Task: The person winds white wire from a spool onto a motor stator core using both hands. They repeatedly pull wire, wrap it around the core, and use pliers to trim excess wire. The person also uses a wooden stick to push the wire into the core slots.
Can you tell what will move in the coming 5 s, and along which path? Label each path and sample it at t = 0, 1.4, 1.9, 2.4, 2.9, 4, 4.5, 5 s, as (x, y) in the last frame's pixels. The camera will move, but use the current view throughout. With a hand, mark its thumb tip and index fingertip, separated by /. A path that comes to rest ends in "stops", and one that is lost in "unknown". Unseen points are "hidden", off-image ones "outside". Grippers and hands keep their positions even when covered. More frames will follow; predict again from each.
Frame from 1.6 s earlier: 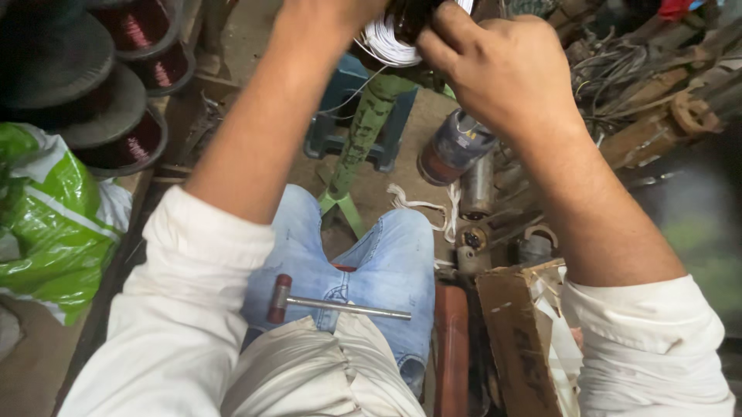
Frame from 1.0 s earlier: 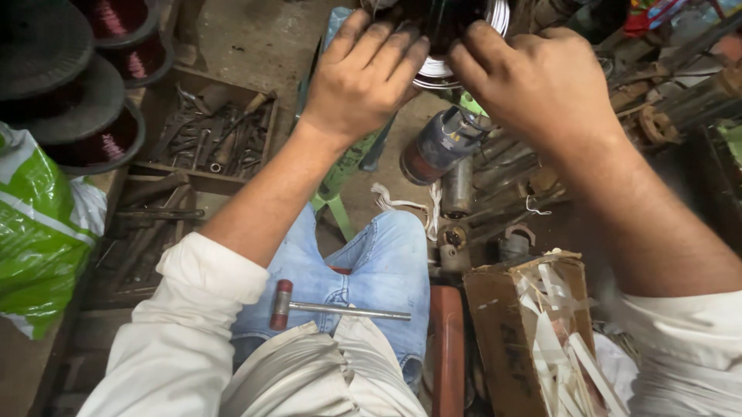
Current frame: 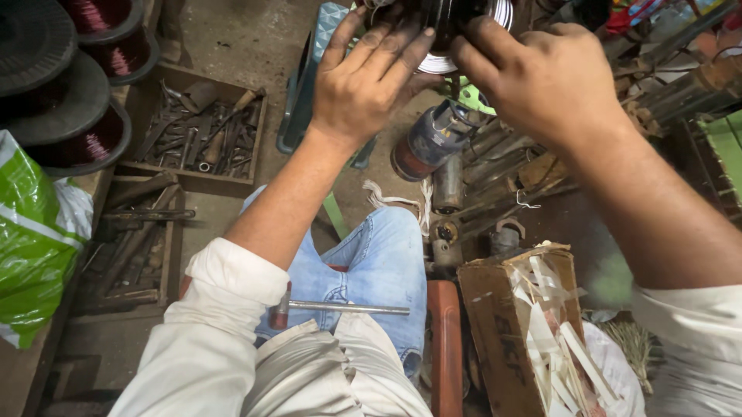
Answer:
left hand: (431, 80)/(428, 31) outside (352, 91)/(321, 55) (261, 119)/(250, 110) (269, 128)/(262, 122) (223, 92)/(194, 72) (318, 20)/outside (328, 33)/outside
right hand: (493, 68)/(463, 43) (484, 70)/(460, 51) (462, 117)/(486, 52) (454, 244)/(465, 240) (445, 246)/(451, 242) stops

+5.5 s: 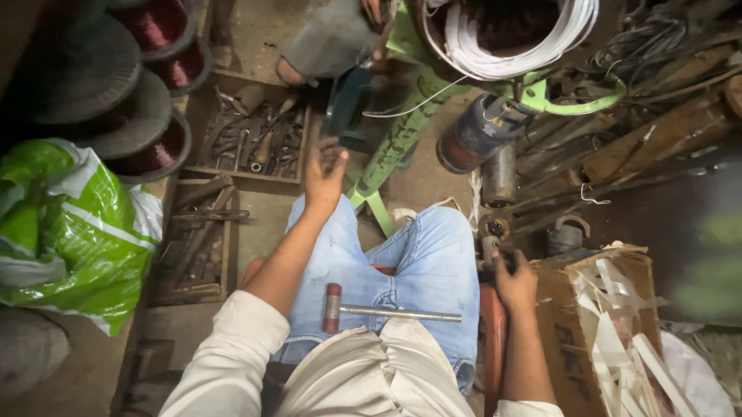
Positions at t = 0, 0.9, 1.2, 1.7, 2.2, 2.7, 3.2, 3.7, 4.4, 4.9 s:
white binding string: hidden (359, 168) (394, 196) hidden hidden hidden outside (453, 190) (465, 83) (477, 89)
left hand: (353, 137)/(340, 119) (382, 218)/(373, 215) (450, 301)/(438, 291) (464, 191)/(472, 163) (474, 116)/(465, 80) (505, 95)/(511, 84) (461, 154)/(464, 131) (475, 127)/(498, 90) (475, 119)/(470, 97) (504, 115)/(484, 94)
right hand: (494, 250)/(504, 243) (461, 258)/(458, 249) (471, 288)/(464, 269) (610, 145)/(617, 122) unknown

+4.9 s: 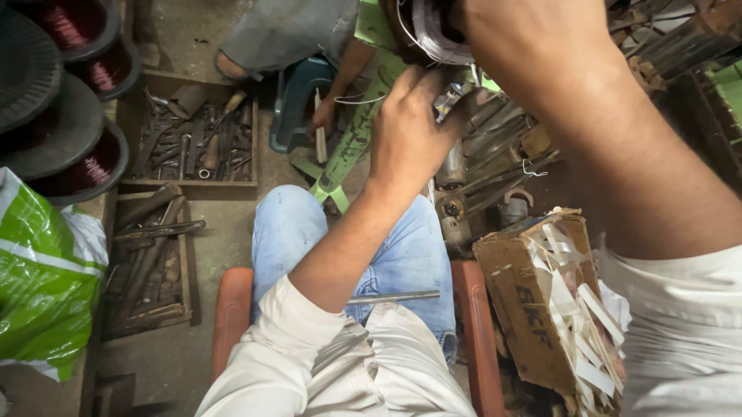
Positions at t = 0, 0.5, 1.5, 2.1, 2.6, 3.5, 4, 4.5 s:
white binding string: (448, 75) (464, 81) (494, 92) (459, 119) (467, 96) (495, 101) hidden hidden
left hand: (472, 98)/(452, 79) (455, 117)/(450, 97) (471, 50)/(453, 38) (470, 178)/(453, 168) (461, 190)/(435, 160) (485, 122)/(441, 107) (309, 117)/(293, 114) (187, 207)/(157, 195)
right hand: (494, 17)/(498, 21) (535, 84)/(532, 71) (500, 155)/(506, 155) (455, 194)/(452, 172) (451, 164)/(453, 126) (589, 103)/(561, 112) (587, 144)/(551, 124) (512, 210)/(473, 197)

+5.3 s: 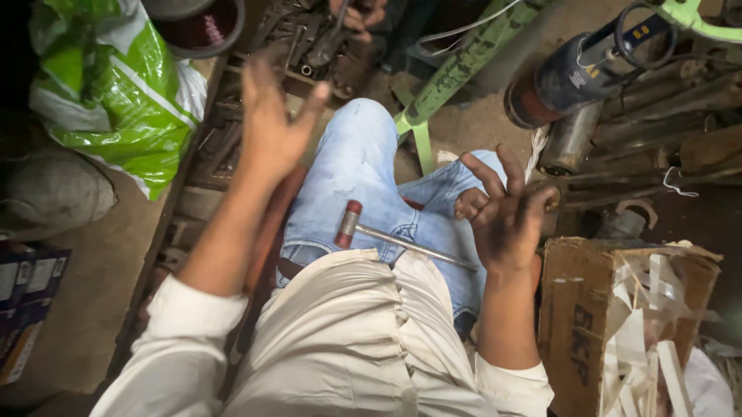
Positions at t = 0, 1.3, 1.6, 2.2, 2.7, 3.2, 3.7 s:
dark metal cutting pliers: hidden (605, 126) (608, 92) (619, 49) (629, 18) (562, 117) (668, 8)
left hand: (322, 91)/(271, 59) outside outside outside outside (670, 13)/outside outside
right hand: (554, 192)/(499, 150) (582, 136)/(559, 129) (570, 135)/(545, 126) (594, 71)/(567, 50) (590, 54)/(572, 38) (542, 101)/(540, 85) (607, 46)/(581, 23)

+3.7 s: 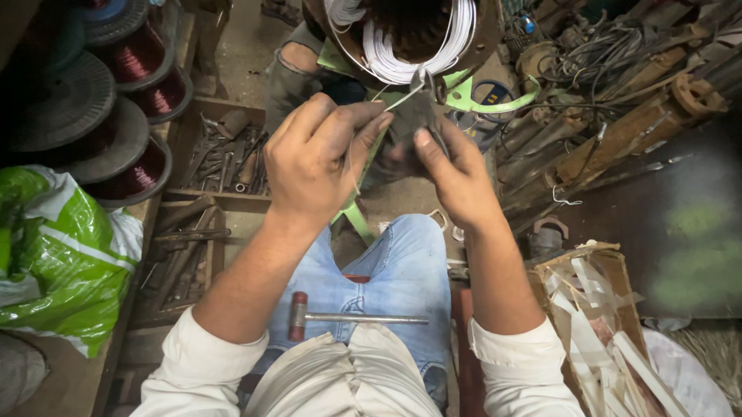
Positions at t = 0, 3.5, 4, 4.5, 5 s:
dark metal cutting pliers: (430, 114) (376, 388) stops
white binding string: (397, 104) hidden (368, 12) (332, 128) (391, 5)
right hand: (420, 135)/(404, 123) outside (381, 43)/(378, 31) (389, 159)/(403, 121) (405, 26)/(418, 25)

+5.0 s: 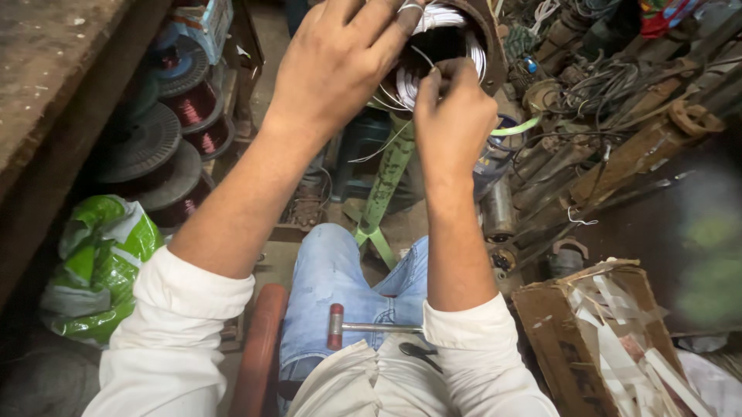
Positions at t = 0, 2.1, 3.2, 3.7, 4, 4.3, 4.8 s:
small red-tipped mallet with metal handle: (380, 328) (380, 328) (380, 328) (380, 328) (382, 329) (391, 336) (398, 335)
dark metal cutting pliers: (419, 352) (419, 352) (419, 352) (416, 349) (424, 349) (434, 349) (449, 350)
white binding string: (422, 56) (423, 48) (414, 46) (354, 72) (414, 48) (389, 83) (377, 71)
right hand: (431, 70)/(440, 69) (437, 144)/(445, 113) (450, 80)/(455, 76) (405, 350)/(405, 327) (404, 347)/(415, 332) (401, 349)/(408, 343) (424, 359)/(442, 345)

